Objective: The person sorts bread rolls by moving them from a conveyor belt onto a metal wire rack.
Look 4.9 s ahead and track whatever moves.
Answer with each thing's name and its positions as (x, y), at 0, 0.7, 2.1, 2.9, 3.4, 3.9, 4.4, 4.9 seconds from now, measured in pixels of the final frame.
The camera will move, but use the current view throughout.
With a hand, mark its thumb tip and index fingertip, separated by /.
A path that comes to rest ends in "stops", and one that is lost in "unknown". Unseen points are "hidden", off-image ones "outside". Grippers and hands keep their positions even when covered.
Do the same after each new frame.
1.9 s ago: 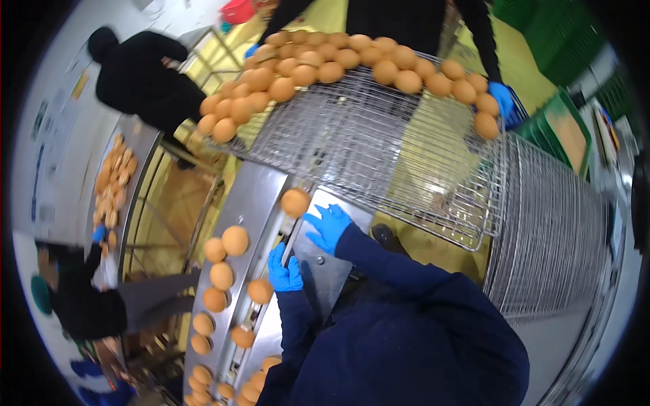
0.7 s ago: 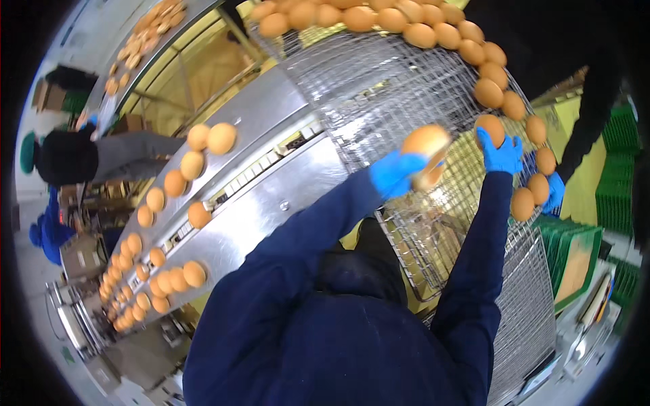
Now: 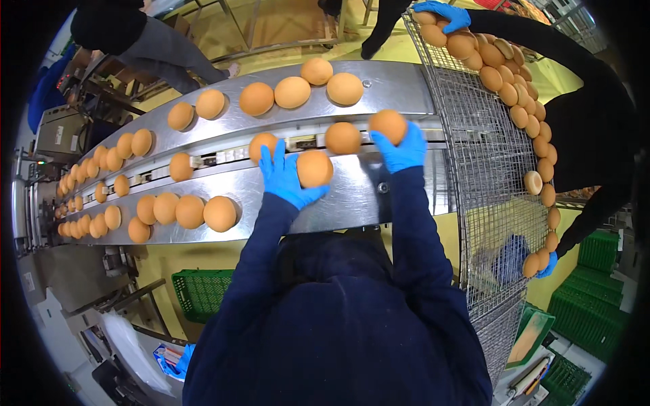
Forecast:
round bread roll: (314, 168) (368, 173) (309, 140) (309, 140) (309, 140) hidden hidden hidden
round bread roll: (264, 148) (191, 159) hidden hidden hidden hidden hidden hidden
round bread roll: (388, 127) (368, 137) (368, 137) (368, 137) hidden hidden hidden hidden
round bread roll: hidden hidden (503, 174) (290, 150) (351, 182) (416, 131) (355, 127) (355, 127)
round bread roll: (531, 265) (531, 265) (531, 245) (355, 129) (260, 132) stops
round bread roll: hidden hidden hidden hidden hidden (480, 117) (483, 126) (485, 140)
round bread roll: hidden hidden hidden hidden hidden (500, 123) (492, 124) (498, 149)
left hand: (325, 192)/(299, 154) (329, 204)/(334, 167) (485, 191)/(493, 155) (308, 162)/(271, 142) (356, 209)/(336, 156) (355, 184)/(346, 140) (469, 145)/(483, 107) (472, 160)/(475, 126)
right hand: (371, 138)/(396, 124) (353, 190)/(361, 156) (506, 246)/(521, 253) (343, 146)/(369, 122) (354, 185)/(365, 151) (402, 143)/(420, 123) (488, 127)/(506, 127) (490, 146)/(508, 155)

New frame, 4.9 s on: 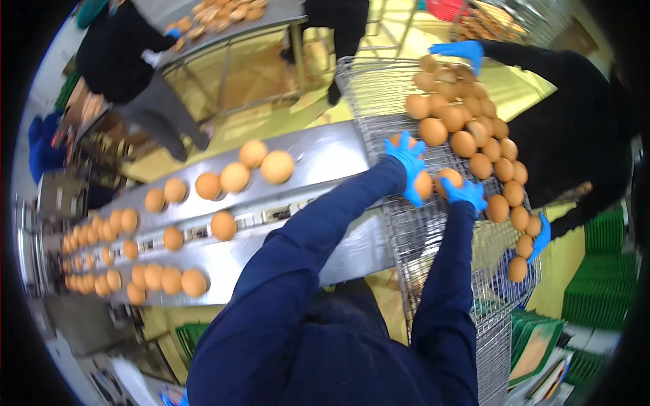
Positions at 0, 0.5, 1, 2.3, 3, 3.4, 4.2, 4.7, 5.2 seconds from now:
round bread roll: (421, 185) (260, 219) (278, 214) (166, 237) (166, 237) hidden hidden hidden hidden
round bread roll: (449, 183) (339, 200) (375, 193) (318, 201) (236, 222) (236, 222) (236, 222) hidden hidden
round bread roll: hidden hidden hidden (472, 182) (346, 182) (224, 225) (162, 241) (162, 241) hidden
round bread roll: hidden hidden hidden (497, 208) (468, 192) (316, 204) (272, 210) (221, 226) (221, 226)
round bread roll: hidden hidden hidden hidden hidden (438, 133) (438, 133) (456, 127) (324, 188)
round bread roll: hidden hidden hidden hidden hidden (457, 157) (457, 157) (466, 160) (426, 201)
left hand: (414, 205)/(416, 167) (288, 230)/(261, 207) (295, 228)/(276, 194) (326, 199)/(318, 171) (348, 218)/(344, 191) (271, 235)/(260, 215) (296, 234)/(292, 213) (439, 170)/(451, 140) (325, 220)/(322, 190)
right hand: (440, 181)/(465, 183) (337, 208)/(361, 191) (381, 195)/(378, 176) (445, 187)/(475, 182) (455, 197)/(479, 192) (320, 220)/(343, 195) (367, 212)/(371, 206) (446, 156)/(475, 169) (409, 223)/(434, 212)

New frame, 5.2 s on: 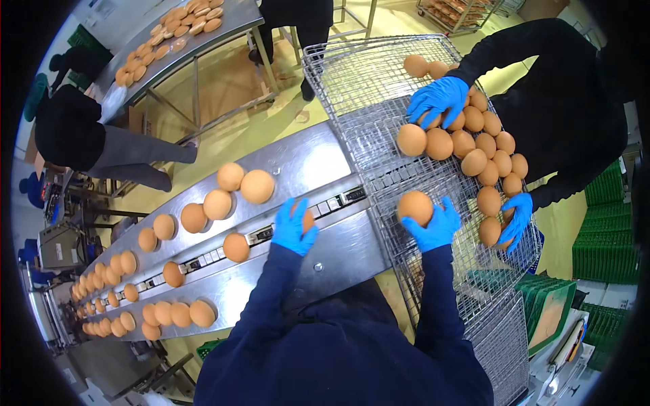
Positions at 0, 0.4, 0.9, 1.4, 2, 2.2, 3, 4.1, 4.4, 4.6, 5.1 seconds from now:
round bread roll: (302, 215) (253, 253) (195, 311) (195, 311) (195, 311) hidden hidden hidden hidden hidden hidden
round bread roll: (414, 208) (294, 226) (260, 288) (260, 288) (260, 288) (260, 288) hidden hidden hidden hidden hidden
round bread roll: (439, 144) (439, 144) (439, 144) (439, 144) (443, 157) (372, 209) (274, 283) (329, 252) (406, 239) stops
round bread roll: (411, 140) (411, 140) (411, 140) (411, 140) (402, 139) (343, 195) (231, 247) (231, 247) hidden hidden hidden
round bread roll: (491, 231) (491, 231) (491, 231) (491, 231) (466, 234) (466, 242) (320, 233) (269, 283) stops
round bread roll: hidden hidden hidden hidden hidden (482, 222) (482, 222) (482, 222) (482, 222) (484, 222) (470, 200)
left hand: (317, 229)/(308, 200) (277, 241)/(268, 219) (279, 237)/(271, 216) (423, 182)/(405, 142) (445, 177)/(419, 141) (381, 229)/(359, 194) (298, 281)/(283, 250) (296, 287)/(262, 242) (332, 247)/(310, 202) (410, 178)/(390, 134) (459, 155)/(431, 122)
right hand: (403, 219)/(427, 203) (304, 220)/(326, 191) (335, 212)/(369, 192) (441, 180)/(474, 164) (448, 245)/(475, 225) (447, 248)/(473, 233) (319, 219)/(350, 191) (317, 221)/(333, 194) (365, 225)/(384, 201) (454, 220)/(483, 210) (449, 217)/(470, 186)

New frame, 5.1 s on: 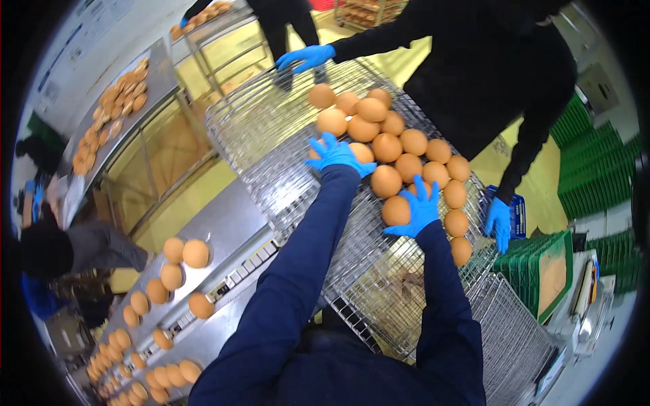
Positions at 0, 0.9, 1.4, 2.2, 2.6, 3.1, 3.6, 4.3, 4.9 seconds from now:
round bread roll: (359, 155) (174, 336) (151, 347) (151, 347) hidden hidden hidden hidden hidden
round bread roll: (396, 211) (199, 315) (193, 312) (193, 312) (193, 312) hidden hidden hidden hidden
round bread roll: hidden (364, 131) (364, 131) (364, 131) (370, 132) (281, 248) (216, 316) (215, 333) (237, 277)
round bread roll: hidden (379, 190) (379, 190) (388, 183) (382, 184) (370, 235) (242, 273) (212, 297) (212, 297)
left hand: (377, 167)/(341, 143) (216, 314)/(190, 307) (273, 330)/(237, 295) (320, 197)/(290, 160) (379, 136)/(346, 112) (307, 257)/(274, 228) (246, 314)/(215, 294) (266, 329)/(226, 298) (265, 319)/(223, 285)
right hand: (389, 230)/(404, 191) (234, 300)/(242, 262) (255, 329)/(240, 306) (364, 205)/(382, 167) (370, 202)/(387, 168) (364, 249)/(380, 217) (243, 287)/(250, 254) (248, 322)/(238, 296) (266, 265)/(265, 242)

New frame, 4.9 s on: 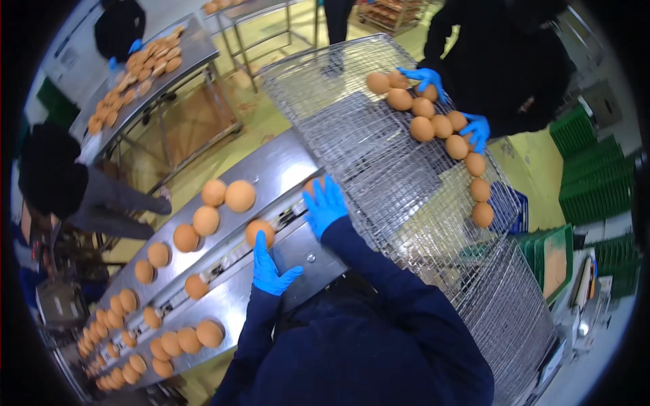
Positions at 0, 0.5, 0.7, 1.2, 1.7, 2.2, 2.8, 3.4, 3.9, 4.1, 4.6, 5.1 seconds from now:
round bread roll: (315, 190) (341, 183) (341, 183) (341, 183) (341, 183) hidden hidden hidden hidden hidden hidden hidden
round bread roll: (421, 129) (418, 135) (414, 138) (420, 192) (286, 238) (258, 274) (309, 207) (224, 264) (224, 264) (224, 264) (224, 264) hidden
round bread roll: (482, 214) (486, 215) (465, 202) (467, 210) (357, 213) (284, 216) (254, 227) (254, 227) (254, 227) (254, 227) hidden hidden
round bread roll: hidden hidden hidden (383, 120) (383, 120) (383, 120) (383, 120) (388, 117) (335, 192) (273, 227) (231, 258) (227, 259)
round bread roll: hidden hidden hidden (433, 153) (433, 153) (433, 153) (433, 153) (431, 148) (430, 151) (362, 180) (287, 226) (303, 202)
left hand: (303, 271)/(260, 234) (413, 167)/(415, 127) (418, 158)/(423, 123) (420, 210)/(415, 175) (308, 254)/(280, 228) (271, 284)/(237, 266) (303, 279)/(269, 241) (383, 143)/(379, 116) (350, 205)/(341, 182) (285, 237)/(276, 220) (249, 269)/(238, 256) (254, 243)/(245, 228)
right hand: (308, 214)/(310, 189) (456, 191)/(477, 186) (445, 212)/(470, 200) (451, 221)/(473, 213) (357, 227)/(382, 189) (294, 219)/(317, 191) (299, 227)/(299, 195) (419, 162)/(440, 139) (417, 166)/(436, 149) (356, 202)/(369, 166) (286, 242)/(299, 202) (317, 214)/(320, 189)

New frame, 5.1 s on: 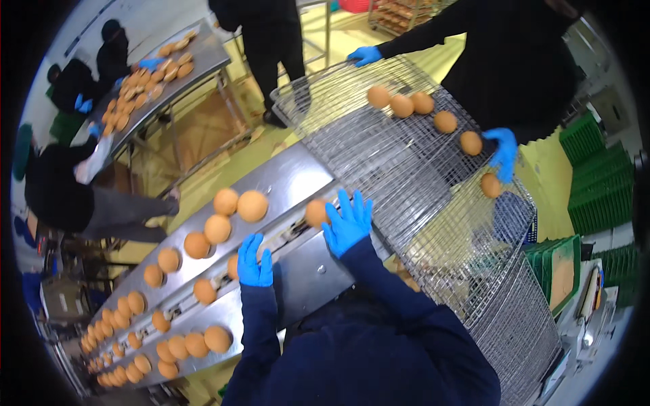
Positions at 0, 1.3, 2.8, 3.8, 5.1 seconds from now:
round bread roll: (318, 213) (210, 282) hidden hidden hidden
round bread roll: (401, 105) (331, 216) (217, 278) (153, 306) hidden
round bread roll: (491, 185) (456, 157) (332, 202) (260, 254) (260, 254)
round bread roll: (445, 122) (445, 122) (445, 122) (398, 106) (297, 193)
left hand: (266, 251)/(258, 236) (354, 234)/(320, 210) (251, 262)/(233, 248) (265, 303)/(250, 290) (156, 358)/(145, 354)
right hand: (330, 224)/(334, 200) (450, 158)/(475, 164) (324, 216)/(346, 187) (386, 117)/(408, 111) (292, 202)/(297, 173)

